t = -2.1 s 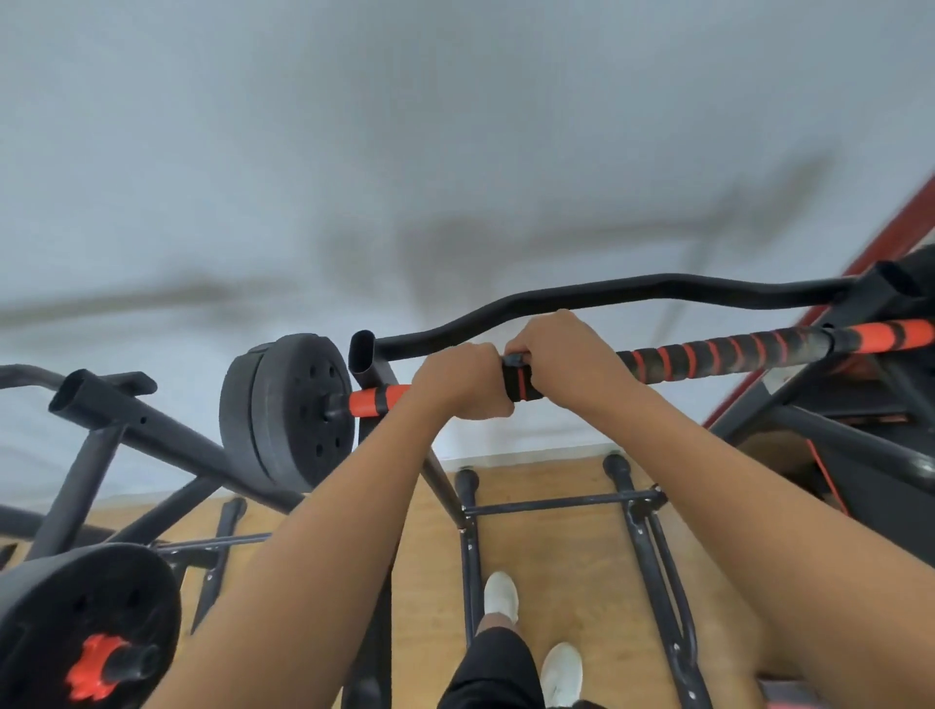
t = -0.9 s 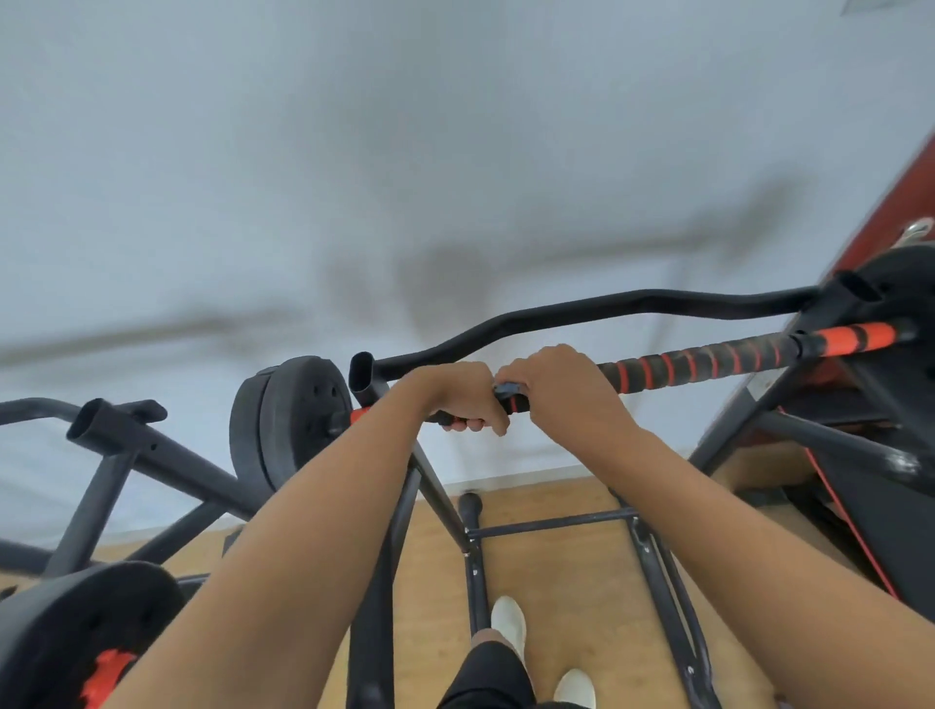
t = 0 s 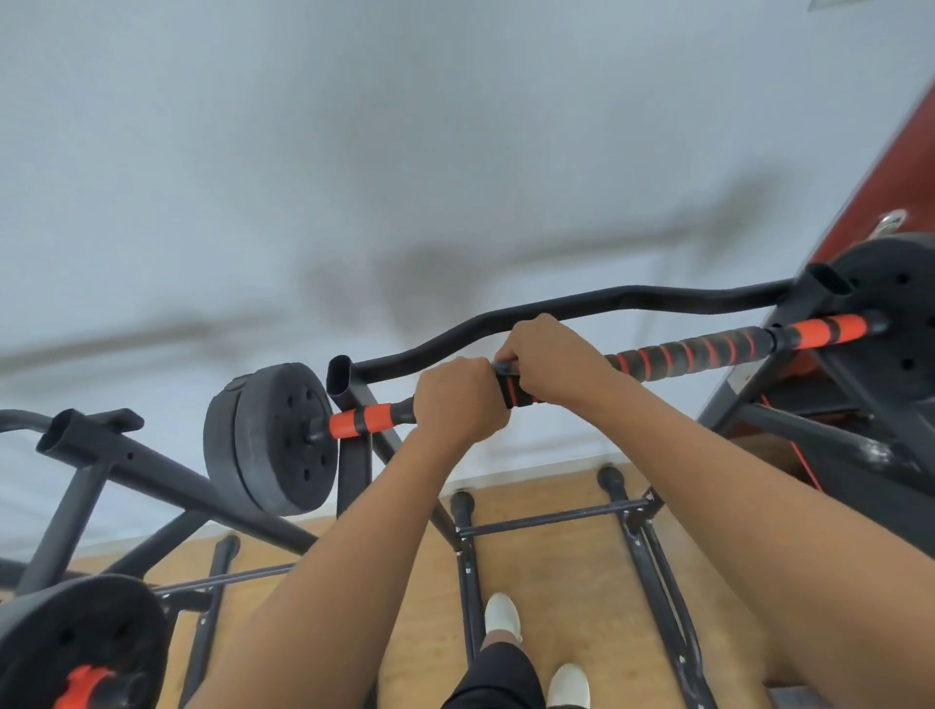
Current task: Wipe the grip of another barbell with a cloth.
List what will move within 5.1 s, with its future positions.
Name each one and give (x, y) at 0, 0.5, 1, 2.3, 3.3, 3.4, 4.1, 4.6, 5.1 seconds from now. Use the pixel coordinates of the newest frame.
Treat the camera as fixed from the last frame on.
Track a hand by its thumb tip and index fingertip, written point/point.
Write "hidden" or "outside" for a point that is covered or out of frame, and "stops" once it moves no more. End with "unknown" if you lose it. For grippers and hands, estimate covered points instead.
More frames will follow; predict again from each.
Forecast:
small gray cloth: (505, 368) (511, 367) (507, 371) (524, 360) (525, 363) (525, 366) (522, 365) (527, 377) (618, 432)
left hand: (489, 388)/(477, 391) (522, 412)/(491, 401) (499, 419)/(485, 412) (519, 395)/(495, 378) (498, 388)/(490, 387) (497, 399)/(491, 391) (504, 394)/(480, 388) (507, 423)/(484, 409) (474, 409)/(462, 382)
right hand: (526, 363)/(517, 380) (531, 365)/(511, 369) (523, 378)/(504, 382) (537, 360)/(514, 359) (553, 364)/(530, 376) (544, 372)/(525, 368) (540, 365)/(529, 378) (548, 384)/(523, 371) (627, 411)/(618, 390)

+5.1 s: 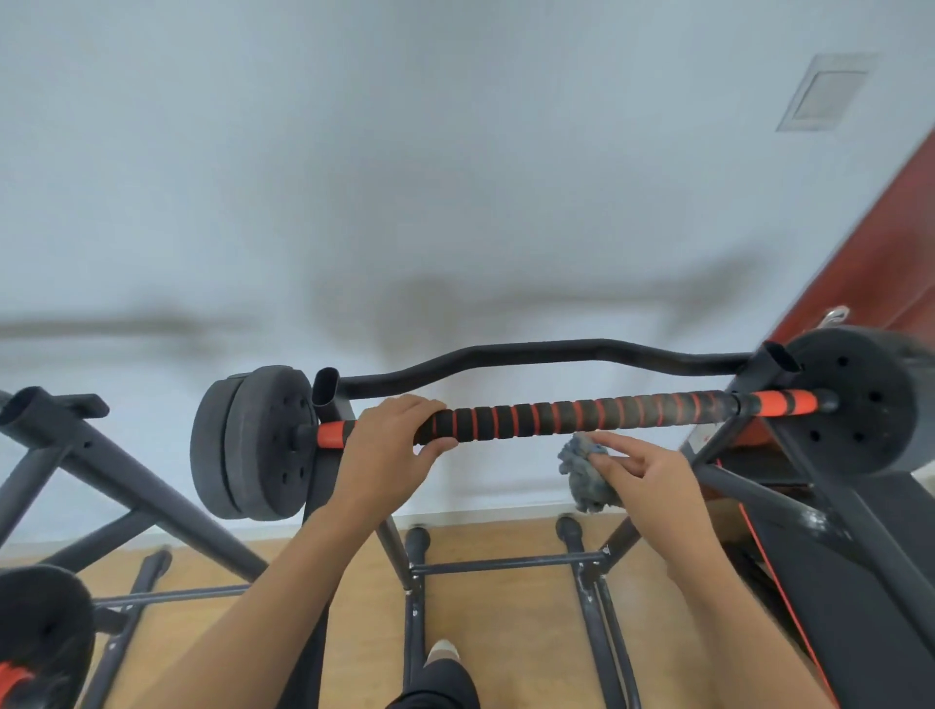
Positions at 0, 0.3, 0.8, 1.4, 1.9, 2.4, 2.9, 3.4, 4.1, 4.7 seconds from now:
barbell with black and orange grip: (567, 417) (563, 417) (569, 417) (573, 416) (576, 423) (568, 429) (572, 436) (585, 446) (582, 456) (597, 470)
small gray cloth: (587, 472) (592, 465) (589, 444) (537, 398) (538, 402) (535, 399) (537, 409) (540, 411) (549, 430) (546, 439)
left hand: (454, 436)/(445, 408) (427, 444)/(426, 416) (434, 441)/(436, 421) (508, 435)/(483, 425) (509, 437)/(486, 419) (505, 433)/(487, 433) (518, 461)/(493, 450) (518, 452)/(498, 448) (504, 469)/(491, 462) (512, 491)/(498, 470)
right hand: (597, 453)/(590, 433) (613, 452)/(588, 441) (598, 416)/(567, 421) (543, 402)/(554, 419) (538, 407)/(545, 421) (532, 407)/(539, 405) (533, 411)/(546, 415) (531, 421)/(546, 423) (549, 437)/(549, 435) (544, 444)/(552, 444)

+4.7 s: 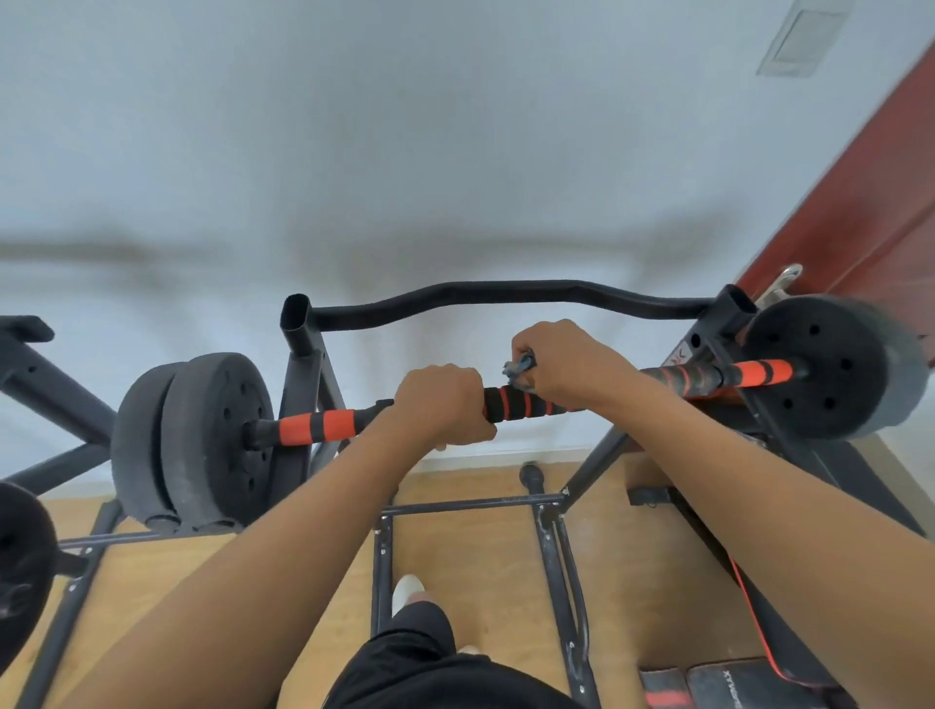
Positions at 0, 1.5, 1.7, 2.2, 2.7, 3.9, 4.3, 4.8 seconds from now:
barbell with black and orange grip: (567, 398) (558, 383) (564, 382) (562, 372) (562, 363) (553, 347) stops
small gray cloth: (520, 367) (534, 359) (523, 358) (526, 355) (526, 352) (583, 295) (548, 329) (551, 324)
left hand: (485, 417)/(472, 398) (501, 394)/(490, 371) (507, 377)/(492, 388) (522, 385)/(496, 375) (517, 398)/(495, 389) (526, 358)/(514, 342) (531, 383)/(509, 359) (527, 357)/(514, 340)
right hand: (518, 372)/(526, 371) (551, 372)/(540, 361) (547, 361)/(534, 360) (551, 365)/(531, 352) (552, 370)/(534, 345) (582, 295)/(573, 287) (568, 336)/(553, 337) (562, 326)/(561, 338)

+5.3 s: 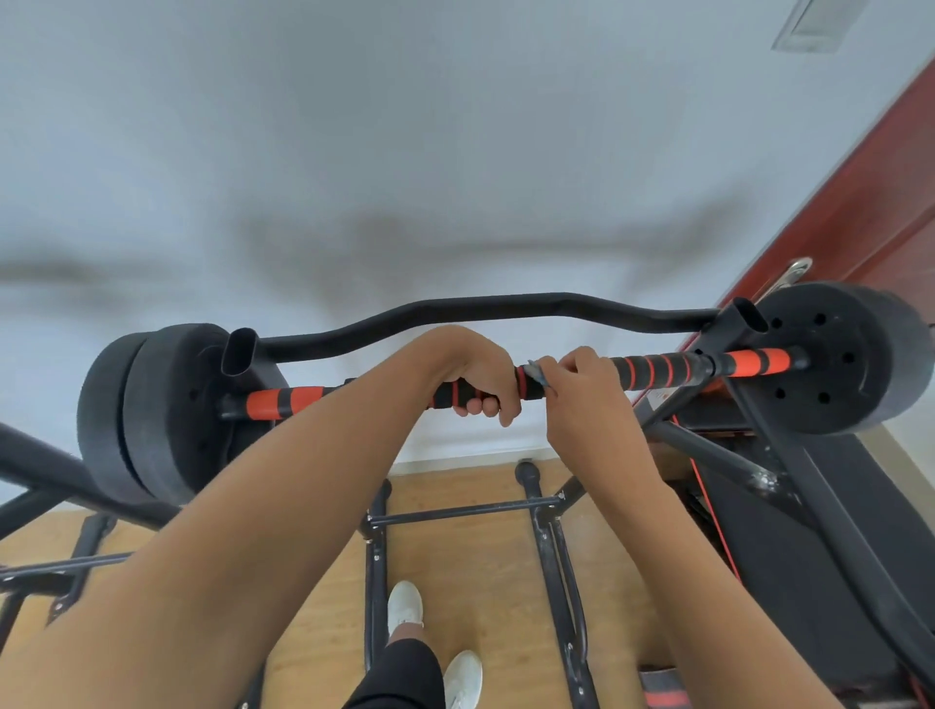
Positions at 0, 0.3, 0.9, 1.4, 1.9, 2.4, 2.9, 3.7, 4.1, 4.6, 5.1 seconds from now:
small gray cloth: (535, 373) (543, 362) (541, 373) (550, 383) (497, 358) (556, 441) (557, 340) (540, 370) (545, 376) (566, 424) (579, 363)
left hand: (505, 420)/(498, 414) (506, 398)/(491, 373) (511, 411)/(493, 394) (502, 425)/(490, 413) (485, 390)/(463, 378) (509, 406)/(493, 374) (512, 409)/(507, 394) (516, 372)/(501, 378) (544, 412)/(508, 401) (517, 392)/(511, 375) (532, 404)/(514, 387)
right hand: (560, 396)/(547, 369) (545, 356)/(542, 356) (553, 385)/(546, 358) (554, 389)/(552, 363) (512, 371)/(498, 351) (553, 440)/(548, 425) (555, 337)/(551, 329) (550, 361)/(542, 365) (555, 374)/(544, 361) (563, 417)/(559, 404) (565, 363)/(571, 359)

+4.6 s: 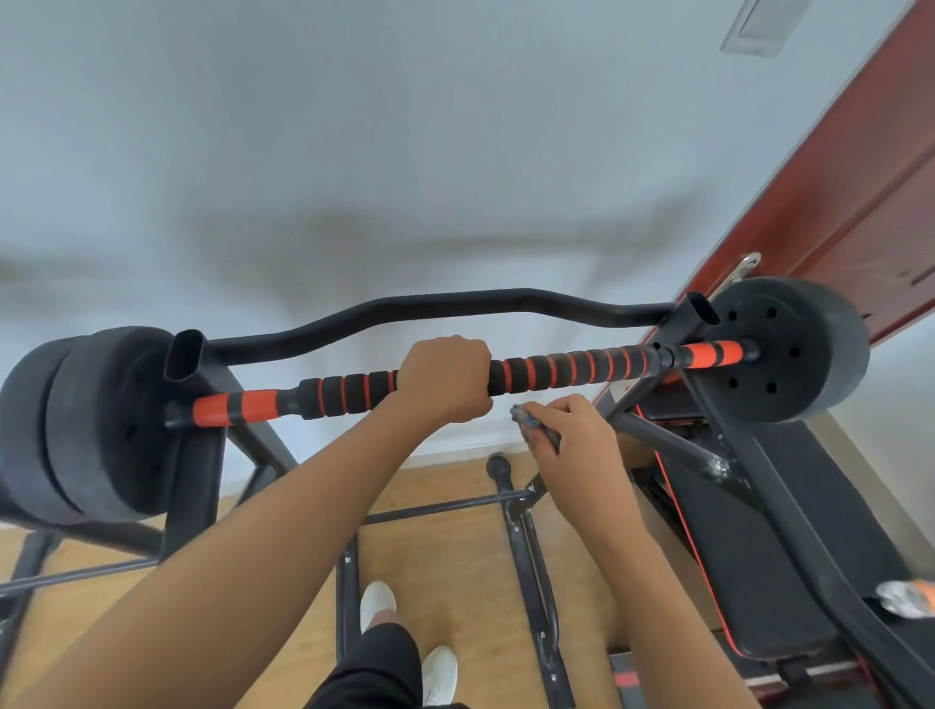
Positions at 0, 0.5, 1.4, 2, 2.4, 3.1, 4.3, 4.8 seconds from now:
barbell with black and orange grip: (508, 376) (503, 380) (521, 394) (518, 400) (518, 413) (523, 425) (539, 454) (545, 474)
small gray cloth: (529, 421) (541, 360) (544, 389) (542, 378) (535, 380) (545, 394) (551, 424) (574, 414)
left hand: (482, 390)/(475, 373) (496, 402)/(478, 385) (506, 407)/(483, 399) (517, 419)/(491, 393) (497, 417)/(483, 415) (500, 413)/(495, 422) (495, 469)/(502, 464) (528, 490)/(520, 475)
right hand: (526, 413)/(522, 401) (528, 360)/(533, 356) (537, 394)/(540, 386) (536, 379)/(534, 377) (538, 381)/(531, 380) (540, 389)/(537, 389) (560, 429)/(551, 425) (567, 402)/(566, 415)

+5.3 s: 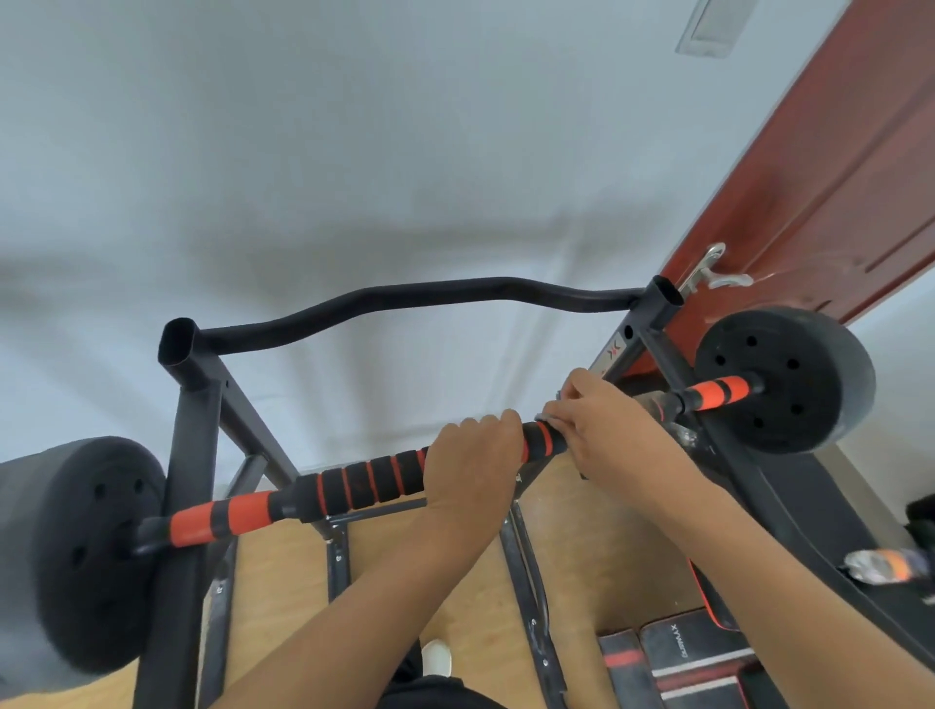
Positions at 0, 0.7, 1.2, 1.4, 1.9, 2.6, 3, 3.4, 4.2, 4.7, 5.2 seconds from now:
barbell with black and orange grip: (523, 443) (532, 447) (517, 454) (520, 456) (509, 451) (514, 445) (517, 439) (518, 435) (515, 423) (509, 419) (504, 411)
small gray cloth: (543, 411) (530, 445) (550, 424) (558, 415) (580, 390) (563, 420) (553, 425) (571, 451) (563, 434) (544, 409) (555, 381)
left hand: (493, 465)/(498, 451) (524, 449)/(502, 410) (491, 454)/(490, 431) (504, 441)/(494, 420) (499, 459)/(495, 455) (524, 460)/(500, 436) (514, 452)/(502, 444) (543, 458)/(519, 444) (551, 446)/(526, 435) (525, 438)/(503, 426) (526, 423)/(506, 400)
right hand: (554, 426)/(550, 427) (573, 467)/(522, 429) (548, 430)/(514, 430) (564, 445)/(518, 440) (592, 388)/(571, 369) (574, 428)/(559, 427) (565, 446)/(558, 443) (581, 455)/(559, 426) (578, 445)/(559, 403) (568, 418)/(546, 394) (567, 381)/(545, 373)

